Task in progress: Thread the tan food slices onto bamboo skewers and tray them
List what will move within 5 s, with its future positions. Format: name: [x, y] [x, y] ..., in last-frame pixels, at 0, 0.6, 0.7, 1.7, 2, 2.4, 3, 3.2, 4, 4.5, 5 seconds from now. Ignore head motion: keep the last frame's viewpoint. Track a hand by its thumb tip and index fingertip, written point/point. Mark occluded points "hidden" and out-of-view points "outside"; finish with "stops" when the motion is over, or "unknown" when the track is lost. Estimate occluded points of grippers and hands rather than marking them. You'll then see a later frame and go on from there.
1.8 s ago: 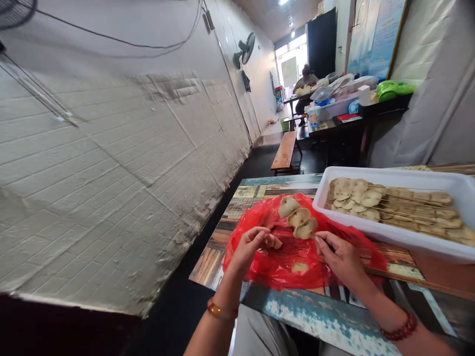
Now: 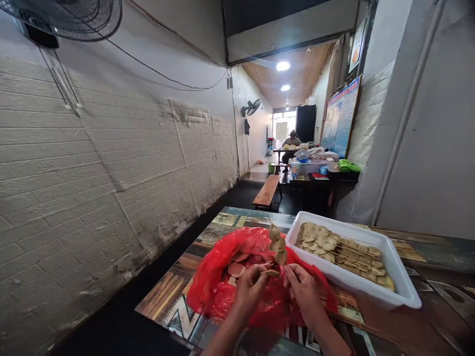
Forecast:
bamboo skewer with tan slices: [281, 257] [286, 256] [286, 258] [286, 260] [281, 264] [273, 271] [278, 274] [281, 274] [278, 278] stops
tan food slice: [271, 272] [274, 275] [276, 280] [256, 249] [253, 235] [247, 237] stops
left hand: [270, 272]/[270, 275] [259, 274]/[261, 266] [259, 273]/[261, 268] [257, 251]/[257, 249] [254, 237]/[255, 237] [247, 238]/[249, 237] [248, 239]/[251, 239] [247, 237]/[251, 238] stops
right hand: [286, 266]/[284, 276] [284, 270]/[287, 272] [284, 270]/[287, 272] [287, 272]/[287, 278] [284, 274]/[283, 281] [276, 278]/[277, 287] [281, 284]/[282, 291] [285, 283]/[286, 291] [284, 288]/[284, 295] stops

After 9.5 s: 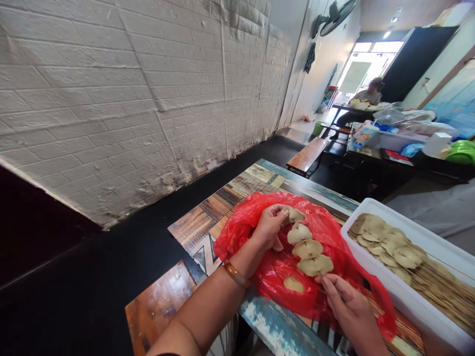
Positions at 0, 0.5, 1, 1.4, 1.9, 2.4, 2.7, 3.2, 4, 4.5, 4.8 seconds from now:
bamboo skewer with tan slices: [315, 266] [314, 265] [315, 264] [313, 265] [316, 262] [311, 263] [309, 262] [308, 262] [318, 254] [320, 250] [317, 248]
tan food slice: [293, 215] [295, 214] [295, 215] [289, 214] [299, 215] [293, 216] [293, 215] [298, 217] [304, 208] [308, 206] [303, 203]
left hand: [292, 211]/[292, 213] [293, 212]/[293, 215] [298, 213]/[294, 215] [299, 215]/[287, 219] [295, 210]/[300, 216] [297, 214]/[300, 216] [293, 210]/[298, 214] [297, 212]/[303, 219] [309, 226]/[308, 226] [310, 221]/[317, 226] [318, 232]/[317, 226]
right hand: [323, 283]/[318, 284] [323, 280]/[316, 282] [325, 279]/[317, 282] [323, 286]/[314, 282] [326, 276]/[318, 280] [320, 281]/[314, 281] [322, 283]/[314, 281] [322, 282]/[315, 283] [329, 274]/[319, 276] [328, 272]/[319, 272] [325, 272]/[315, 272]

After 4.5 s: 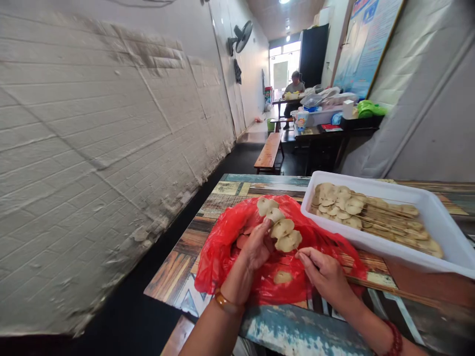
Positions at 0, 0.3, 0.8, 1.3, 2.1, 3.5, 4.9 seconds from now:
bamboo skewer with tan slices: [289, 241] [287, 239] [285, 238] [286, 241] [289, 236] [295, 231] [359, 215]
tan food slice: [266, 207] [262, 206] [260, 208] [262, 209] [264, 205] [257, 210] hidden
left hand: [270, 220]/[280, 221] [279, 227]/[281, 221] [274, 220]/[276, 219] [274, 223]/[278, 222] [278, 225]/[280, 219] [255, 210]/[263, 206] [249, 216]/[259, 212]
right hand: [301, 256]/[297, 260] [300, 258]/[294, 262] [301, 259]/[295, 262] [300, 262]/[295, 265] [302, 254]/[295, 261] [313, 242]/[303, 241] [364, 273]/[349, 261]

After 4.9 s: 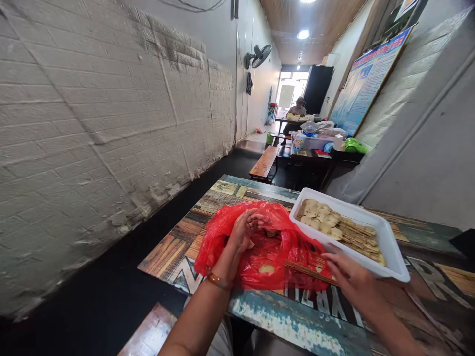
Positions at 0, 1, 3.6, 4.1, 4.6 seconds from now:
bare bamboo skewer: hidden [291, 269] [266, 262] [272, 249] [269, 249]
left hand: [250, 211]/[257, 211] [289, 271]/[287, 272] [226, 277]/[232, 270] [233, 216]/[236, 212] [242, 224]/[241, 219]
right hand: [331, 267]/[322, 259] [295, 273]/[295, 278] [261, 265]/[255, 268] [267, 248]/[261, 251] [267, 247]/[259, 251]

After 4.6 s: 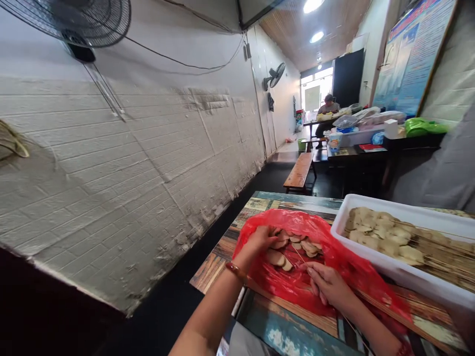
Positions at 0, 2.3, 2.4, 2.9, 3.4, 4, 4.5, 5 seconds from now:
bare bamboo skewer: [310, 270] [327, 264] [326, 265] [324, 266] [327, 268] [350, 293] [363, 295] [351, 273]
tan food slice: hidden hidden hidden [290, 249] [286, 240] [318, 260] [319, 259] [310, 242]
left hand: [277, 240]/[276, 235] [289, 246]/[288, 248] [292, 253]/[290, 254] [287, 248]/[285, 256] [281, 243]/[284, 243] [308, 256]/[318, 257] [314, 245]/[319, 245] [310, 245]/[303, 241]
right hand: [307, 268]/[300, 272] [321, 260]/[311, 261] [321, 260]/[311, 262] [321, 261]/[310, 261] [320, 261]/[312, 262] [326, 258]/[321, 267] [327, 259]/[323, 263] [334, 247]/[325, 248]

